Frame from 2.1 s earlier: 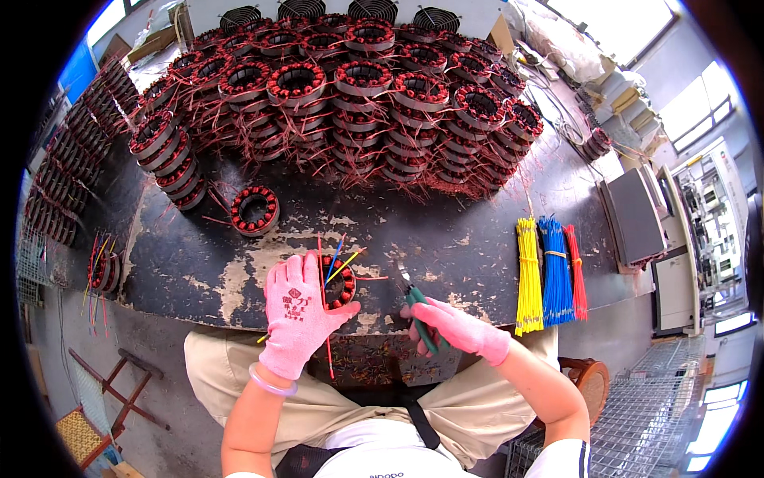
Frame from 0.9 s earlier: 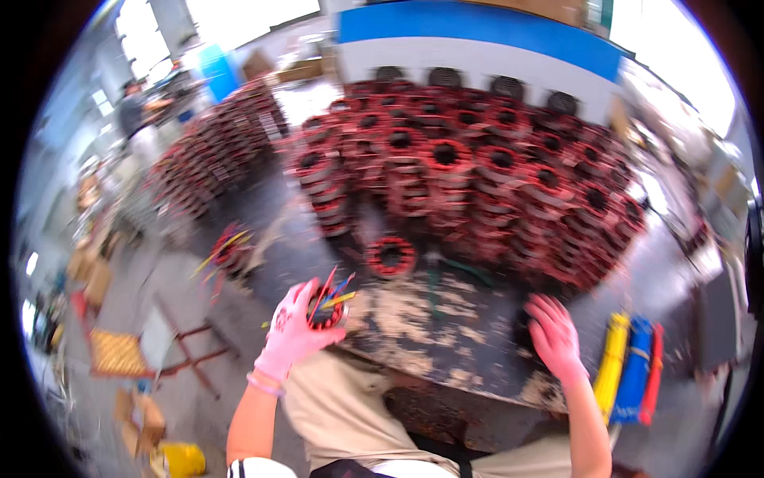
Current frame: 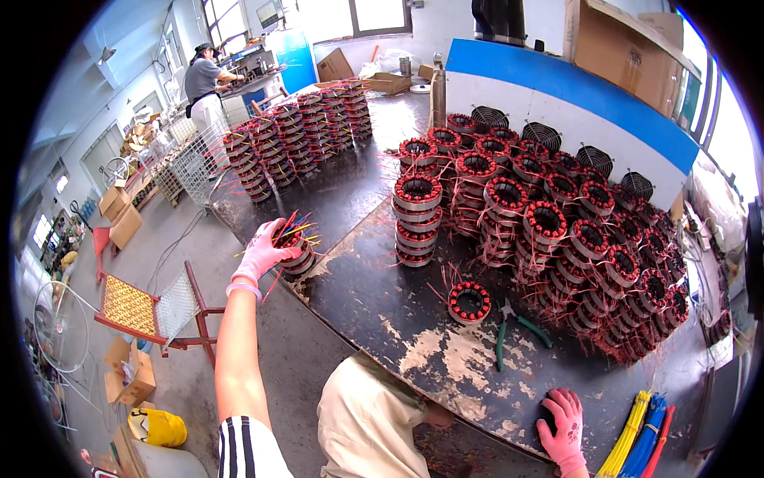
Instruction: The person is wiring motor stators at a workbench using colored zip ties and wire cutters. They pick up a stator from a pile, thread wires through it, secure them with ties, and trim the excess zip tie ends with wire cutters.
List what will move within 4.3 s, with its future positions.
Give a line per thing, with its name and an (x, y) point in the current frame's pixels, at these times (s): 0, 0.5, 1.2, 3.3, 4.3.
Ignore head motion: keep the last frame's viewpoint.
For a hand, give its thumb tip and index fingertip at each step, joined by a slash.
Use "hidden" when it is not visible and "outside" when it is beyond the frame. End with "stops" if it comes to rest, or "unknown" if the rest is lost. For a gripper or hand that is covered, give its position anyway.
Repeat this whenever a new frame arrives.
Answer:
red-wound stator with colored leads: (288, 240) (288, 243) (285, 242) (308, 253) (308, 253)
red-wound stator: (469, 304) (469, 304) (469, 304) (548, 425) (520, 430)
yellow lead wire: hidden hidden hidden (511, 422) (502, 409)
left hand: (299, 254)/(281, 219) (298, 255)/(283, 220) (285, 237)/(270, 216) (529, 434)/(544, 428) (530, 417)/(545, 412)
right hand: (539, 425)/(546, 404) (538, 425)/(545, 404) (533, 424)/(540, 403) (551, 443)/(558, 432) (530, 428)/(532, 418)

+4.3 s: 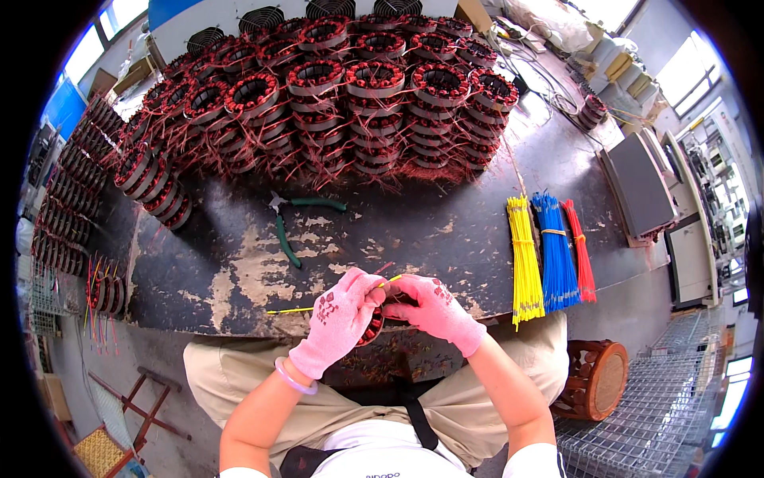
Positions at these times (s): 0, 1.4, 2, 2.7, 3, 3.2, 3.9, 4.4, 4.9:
red-wound stator: (362, 320) (363, 322) (365, 323) (378, 318) (376, 318) hidden hidden hidden hidden
left hand: (371, 297)/(383, 283) (375, 298)/(380, 279) (379, 307)/(385, 292) (394, 309)/(393, 297) stops
right hand: (386, 306)/(383, 294) (391, 306)/(386, 293) (416, 303)/(414, 293) (405, 290)/(404, 286) (411, 310)/(412, 285) (410, 309)/(406, 290) (408, 318)/(404, 298) (413, 301)/(418, 289) (412, 308)/(411, 297)

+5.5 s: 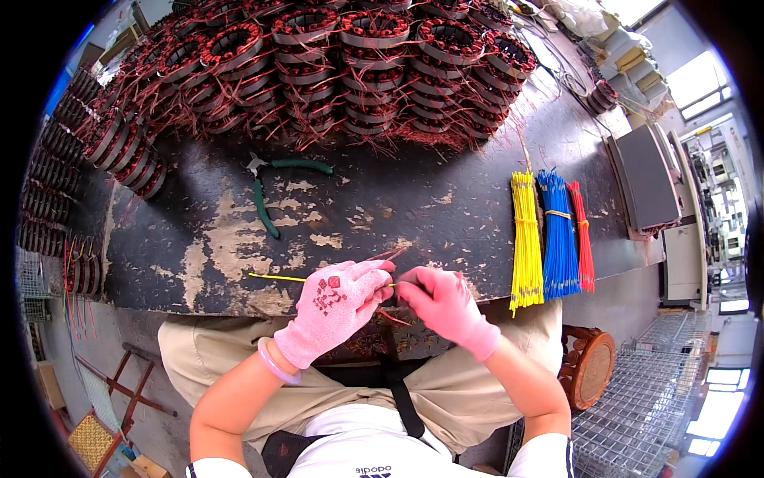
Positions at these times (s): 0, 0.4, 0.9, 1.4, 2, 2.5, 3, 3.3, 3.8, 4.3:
yellow lead wire: (326, 282) (325, 282) (319, 279) (318, 279) (313, 279) (300, 286) (314, 288) stops
left hand: (381, 292)/(385, 283) (382, 293)/(386, 283) (370, 291)/(374, 279) (371, 294)/(375, 282) (373, 293)/(376, 282) (343, 282)/(351, 266) (338, 266)/(343, 247) stops
right hand: (399, 288)/(399, 289) (401, 290)/(405, 280) (410, 301)/(414, 278) (398, 289)/(399, 281) (397, 301)/(389, 282) (397, 303)/(371, 284) (542, 279)/(546, 296) (552, 283)/(553, 302) (558, 282)/(555, 300) (553, 278)/(555, 294)

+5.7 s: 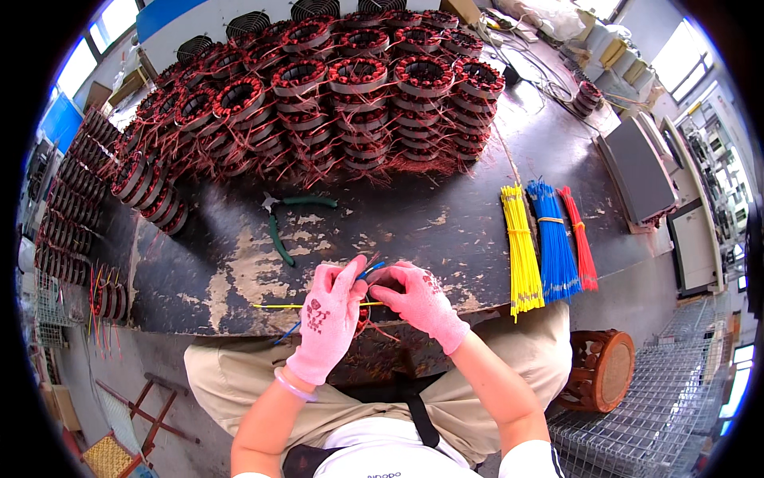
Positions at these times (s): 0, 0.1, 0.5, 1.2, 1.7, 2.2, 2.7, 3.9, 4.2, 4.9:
blue lead wire: (331, 300) (329, 301) (329, 305) (316, 310) (321, 306) (325, 306) stops
left hand: (354, 290)/(361, 262) (359, 289)/(360, 264) (365, 300)/(367, 287) (374, 305)/(373, 291) (379, 307)/(377, 296) (379, 309)/(381, 298) stops
right hand: (375, 291)/(374, 287) (374, 291)/(372, 286) (395, 304)/(397, 293) (392, 295)/(390, 287) (393, 297)/(395, 277) (400, 307)/(396, 306) (400, 309)/(392, 294) (398, 308)/(403, 288) (399, 309)/(397, 315) (400, 313)/(401, 297)

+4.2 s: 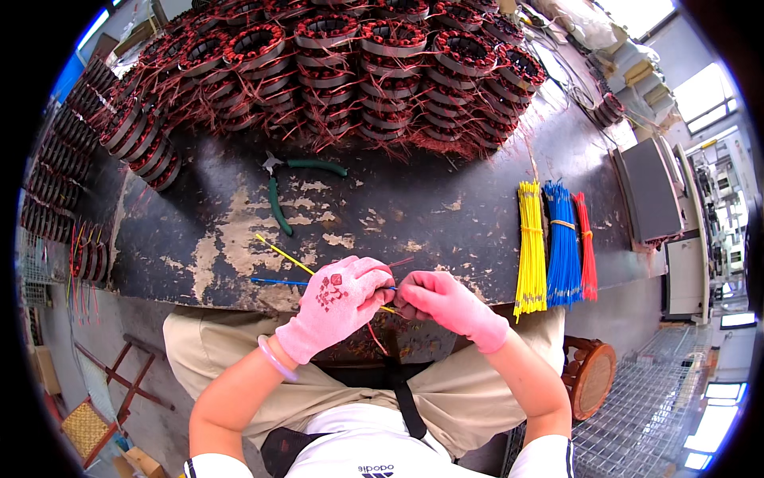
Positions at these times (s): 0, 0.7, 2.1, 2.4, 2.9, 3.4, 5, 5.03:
red-wound stator: hidden hidden hidden hidden hidden (343, 298) (363, 306) (364, 307)
blue lead wire: (325, 284) (326, 285) (322, 286) (320, 284) (318, 285) (305, 288) (319, 285) (319, 285)
red lead wire: hidden hidden hidden hidden hidden hidden (321, 301) (322, 277)
left hand: (383, 295)/(387, 283) (382, 295)/(388, 284) (376, 301)/(383, 290) (378, 300)/(384, 289) (380, 299)/(383, 287) (349, 284)/(363, 265) (389, 300)/(407, 292) (368, 283)/(386, 273)
right hand: (402, 294)/(398, 300) (401, 299)/(404, 282) (398, 291)/(392, 307) (400, 304)/(402, 290) (403, 308)/(390, 287) (398, 300)/(374, 286) (454, 316)/(449, 299) (442, 300)/(438, 284)

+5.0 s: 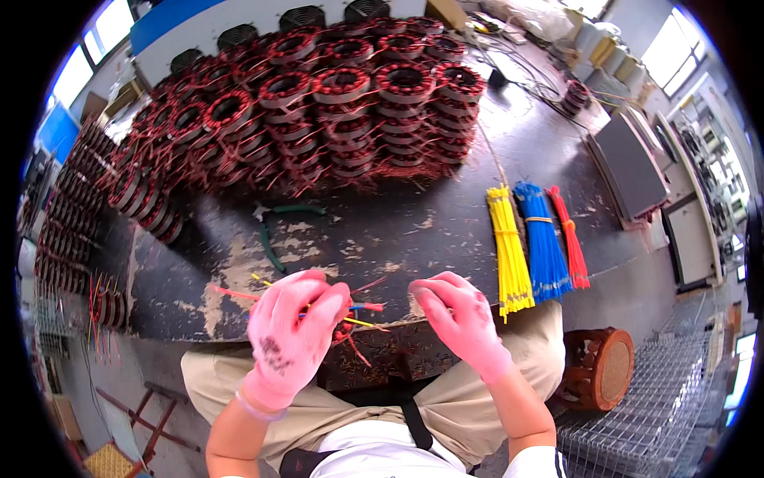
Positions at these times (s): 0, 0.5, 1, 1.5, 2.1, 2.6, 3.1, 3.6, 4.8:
red lead wire: (296, 302) (300, 317) (302, 312) (311, 314) (308, 313) (309, 314) (310, 315) (309, 315) (298, 316)
left hand: (338, 304)/(344, 292) (341, 292)/(339, 280) (349, 306)/(352, 297) (362, 312)/(358, 300) (362, 314)/(361, 305) (363, 316)/(364, 306) (365, 317)/(365, 306) (366, 317)/(365, 306) (347, 319)/(349, 312)
right hand: (410, 310)/(406, 297) (355, 296)/(353, 289) (374, 293)/(371, 286) (371, 294)/(369, 290) (376, 305)/(372, 316) (376, 302)/(379, 311) (385, 320)/(381, 318) (383, 313)/(385, 294) (380, 320)/(367, 296)

